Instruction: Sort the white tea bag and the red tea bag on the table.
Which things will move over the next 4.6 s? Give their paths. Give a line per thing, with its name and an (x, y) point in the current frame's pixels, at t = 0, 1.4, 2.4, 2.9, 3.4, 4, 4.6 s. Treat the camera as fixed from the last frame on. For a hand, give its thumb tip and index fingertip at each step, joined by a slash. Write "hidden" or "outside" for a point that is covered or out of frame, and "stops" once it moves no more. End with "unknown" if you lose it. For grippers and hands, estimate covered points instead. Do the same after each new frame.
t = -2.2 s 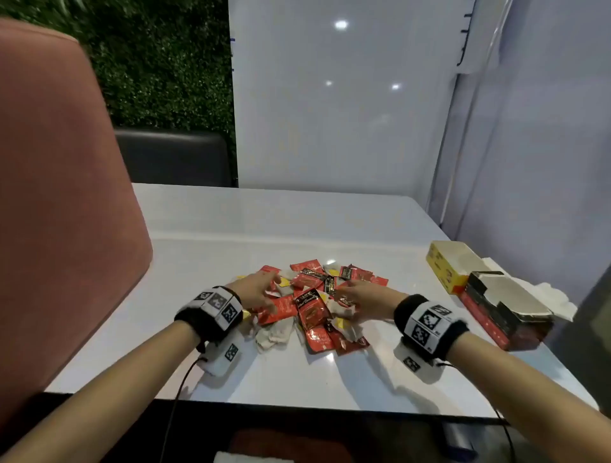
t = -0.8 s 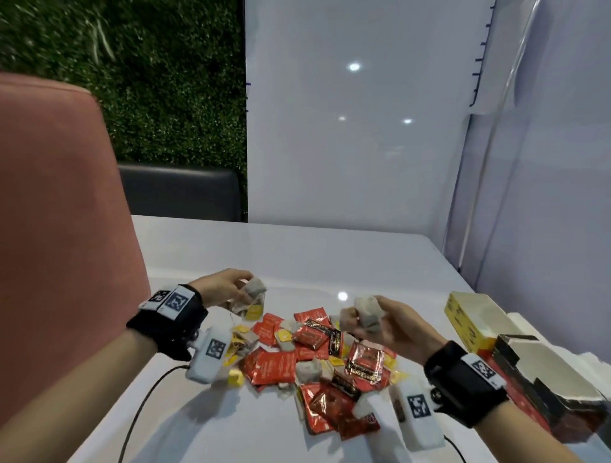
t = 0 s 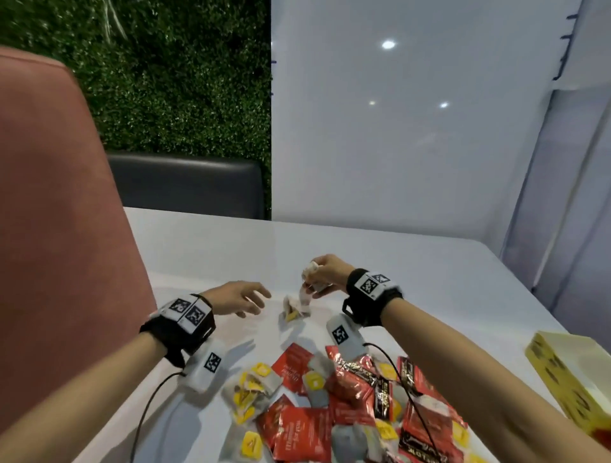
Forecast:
white tea bag: (307, 284) (313, 332) hidden hidden hidden hidden hidden
bunch of red tea packets: (291, 366) (291, 366) (319, 393) (309, 387) (312, 391) (305, 329) (419, 336)
bunch of red tea packets: (353, 379) (353, 379) (381, 412) (395, 442) (408, 419) (415, 344) (471, 302)
white tea bag: (314, 384) (314, 384) (314, 384) (314, 384) (314, 384) (314, 384) (309, 342)
left hand: (257, 309)/(269, 298) (269, 286)/(277, 283) (322, 399)/(284, 323) (300, 403)/(287, 369) (300, 407)/(299, 368) (302, 329)/(301, 319) (386, 311)/(387, 295)
right hand: (309, 278)/(306, 279) (358, 330)/(353, 319) (365, 397)/(330, 339) (386, 431)/(374, 388) (388, 375)/(386, 356) (408, 323)/(405, 315) (458, 301)/(464, 295)

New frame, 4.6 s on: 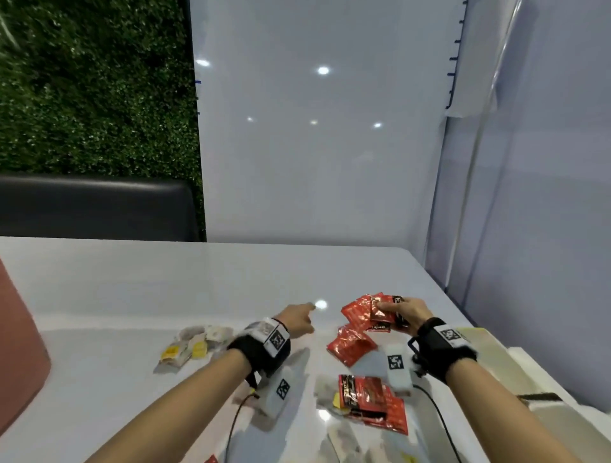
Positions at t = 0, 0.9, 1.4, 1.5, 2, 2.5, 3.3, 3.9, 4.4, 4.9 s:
bunch of red tea packets: (372, 312) (346, 362) (346, 362) (346, 362) (346, 362) hidden hidden hidden hidden hidden
white tea bag: (238, 364) (227, 324) hidden hidden hidden hidden hidden hidden hidden hidden
bunch of red tea packets: (370, 401) (370, 401) (362, 408) (365, 413) (368, 358) (350, 333) (356, 353) stops
white tea bag: (327, 393) (327, 393) (333, 398) (334, 402) (216, 332) (202, 348) hidden hidden hidden hidden
white tea bag: hidden outside outside outside outside outside outside (166, 426) (165, 359) hidden
white tea bag: outside outside outside outside outside outside outside (276, 455) (240, 327) (214, 347)
left hand: (312, 327)/(314, 310) (227, 323)/(224, 313) (334, 403)/(333, 371) (330, 399)/(329, 378) (220, 340)/(218, 327) (205, 337)/(193, 328) outside/(200, 414) (176, 437)/(186, 413) (195, 336)/(183, 303) (205, 455)/(221, 422)
right hand: (377, 309)/(383, 303) (366, 388)/(358, 361) (368, 410)/(365, 385) (370, 412)/(368, 395) (376, 353)/(376, 338) (353, 337)/(361, 334) outside/(293, 423) outside/(267, 437) (247, 325)/(241, 313) (205, 333)/(218, 312)

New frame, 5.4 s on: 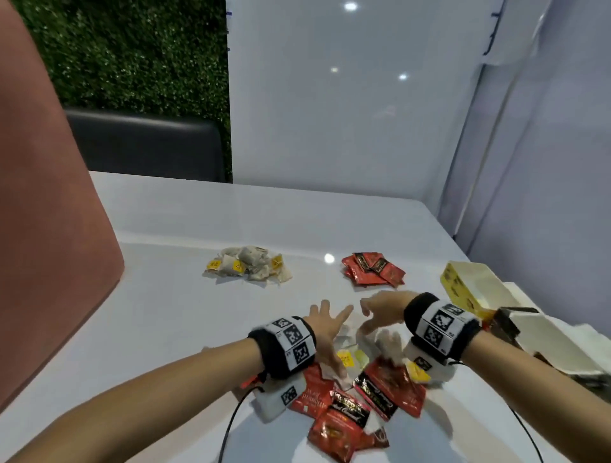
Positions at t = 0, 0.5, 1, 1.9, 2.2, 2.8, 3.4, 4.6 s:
white tea bag: (347, 361) (312, 332) (224, 263) hidden hidden hidden hidden hidden
bunch of white tea bags: hidden (378, 351) (375, 311) (274, 230) (260, 223) (245, 261) hidden hidden
bunch of red tea packets: (246, 386) (246, 386) (246, 386) (246, 386) (246, 386) (248, 361) (239, 339) (367, 255)
red tea packet: (313, 391) (313, 391) (313, 391) (313, 391) (313, 391) (313, 391) (309, 354) (428, 254)
left hand: (343, 376)/(352, 304) (315, 315)/(321, 313) (225, 260)/(229, 254) (231, 235)/(232, 218) (213, 242)/(221, 226) (250, 362)/(244, 331) (240, 335)/(241, 329) (354, 255)/(368, 248)
right hand: (356, 331)/(366, 311) (368, 346)/(363, 337) (369, 308)/(378, 301) (281, 235)/(283, 227) (265, 222)/(265, 217) (301, 334)/(288, 311) (310, 350)/(308, 337) (429, 253)/(429, 239)

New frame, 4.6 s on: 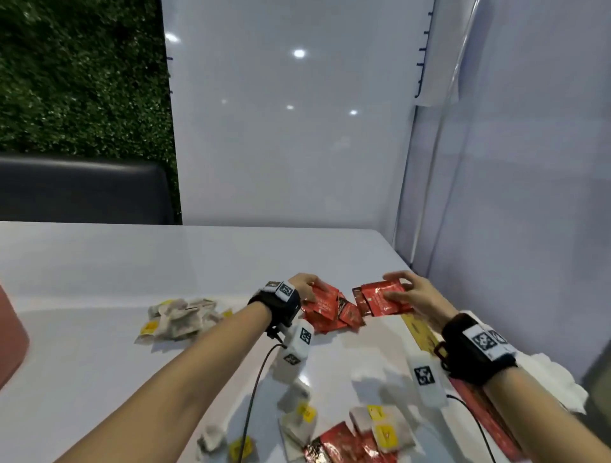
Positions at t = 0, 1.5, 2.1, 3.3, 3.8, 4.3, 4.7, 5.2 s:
bunch of red tea packets: (323, 301) (326, 322) (326, 322) hidden hidden hidden hidden hidden
red tea packet: (382, 298) (340, 344) stops
white tea bag: (299, 418) (301, 429) (299, 413) (155, 319) hidden hidden hidden hidden
white tea bag: (382, 430) (380, 427) (397, 427) (203, 278) (196, 311) stops
white tea bag: hidden hidden hidden outside (151, 453) (218, 449) (187, 403) (156, 346)
white tea bag: hidden hidden hidden (245, 459) (245, 459) (245, 459) (245, 459) outside
left hand: (309, 301)/(324, 292) (307, 447)/(323, 407) (303, 447)/(304, 403) (159, 325)/(148, 297) (138, 447)/(141, 450) (207, 448)/(218, 426) (179, 405)/(176, 402) (154, 351)/(144, 351)
right hand: (383, 296)/(382, 280) (394, 445)/(354, 401) (396, 427)/(391, 419) (206, 281)/(207, 275) (229, 343)/(218, 334) outside (251, 436)/(255, 421) outside/(241, 457)

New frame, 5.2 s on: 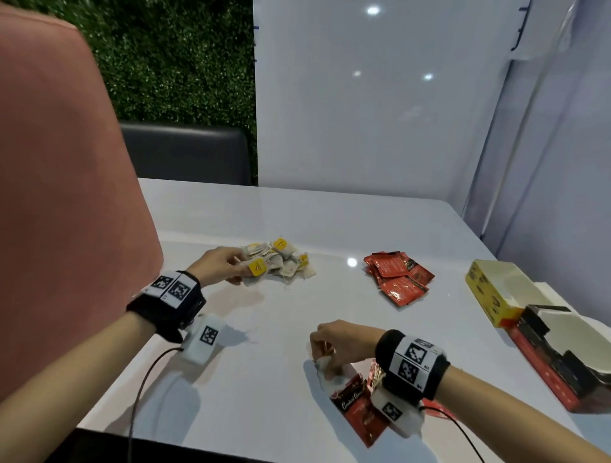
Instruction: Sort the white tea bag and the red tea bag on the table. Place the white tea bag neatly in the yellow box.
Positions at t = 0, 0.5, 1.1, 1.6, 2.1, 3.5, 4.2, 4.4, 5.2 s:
white tea bag: (253, 268) (267, 265) hidden hidden hidden hidden hidden hidden hidden
white tea bag: (327, 368) (318, 251) (267, 278) hidden hidden hidden hidden hidden hidden
red tea packet: (361, 410) (361, 410) (361, 410) (363, 410) (358, 378) hidden hidden hidden hidden
pair of red tea packets: (411, 386) (411, 386) (411, 386) (397, 388) (407, 383) (390, 256) (428, 288) stops
pile of white tea bags: hidden hidden (271, 263) (271, 263) (271, 263) (271, 263) (272, 264) (269, 266) (295, 342)
left hand: (255, 269)/(247, 269) (260, 260)/(249, 252) (331, 371)/(315, 358) (367, 424)/(351, 357) (355, 384)/(346, 366) (283, 297)/(276, 265) (260, 281)/(261, 229) (262, 286)/(273, 244) (281, 376)/(301, 320)
right hand: (323, 371)/(317, 355) (316, 246)/(321, 243) (332, 286)/(346, 271) (382, 393)/(415, 354) (410, 398)/(420, 367) (393, 254)/(400, 251) (289, 270)/(290, 235) (276, 285)/(273, 248) (306, 360)/(303, 311)

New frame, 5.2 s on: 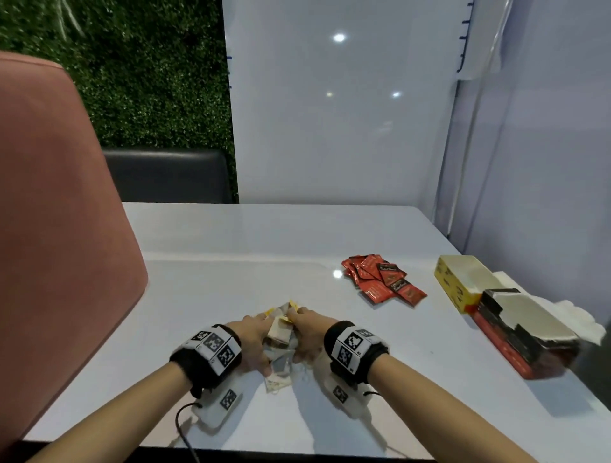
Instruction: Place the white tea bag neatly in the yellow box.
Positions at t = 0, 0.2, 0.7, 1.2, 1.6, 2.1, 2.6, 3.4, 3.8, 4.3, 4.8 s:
pile of white tea bags: (280, 342) (282, 346) (287, 355) stops
small stack of white tea bags: hidden hidden hidden (283, 318) (257, 309) (267, 310) (265, 323) (233, 329) (250, 340) (273, 353) (279, 352)
white tea bag: hidden hidden hidden hidden hidden hidden hidden (316, 352) (322, 349) (311, 340) hidden
left hand: (269, 377)/(285, 324) (271, 382)/(288, 334) (259, 322)/(259, 298) (285, 326)/(271, 328) (264, 311)/(274, 311) (271, 330)/(285, 307) (264, 305)/(278, 308) (239, 337)/(253, 335) (255, 329)/(265, 330) (278, 343)/(296, 346) (270, 329)/(300, 327)
right hand: (292, 360)/(287, 315) (294, 364)/(289, 316) (316, 325)/(312, 302) (308, 328)/(310, 322) (305, 305)/(311, 296) (274, 309)/(279, 290) (271, 313)/(266, 313) (319, 336)/(309, 330) (319, 346)/(323, 337) (314, 340)/(313, 322) (291, 352)/(287, 354)

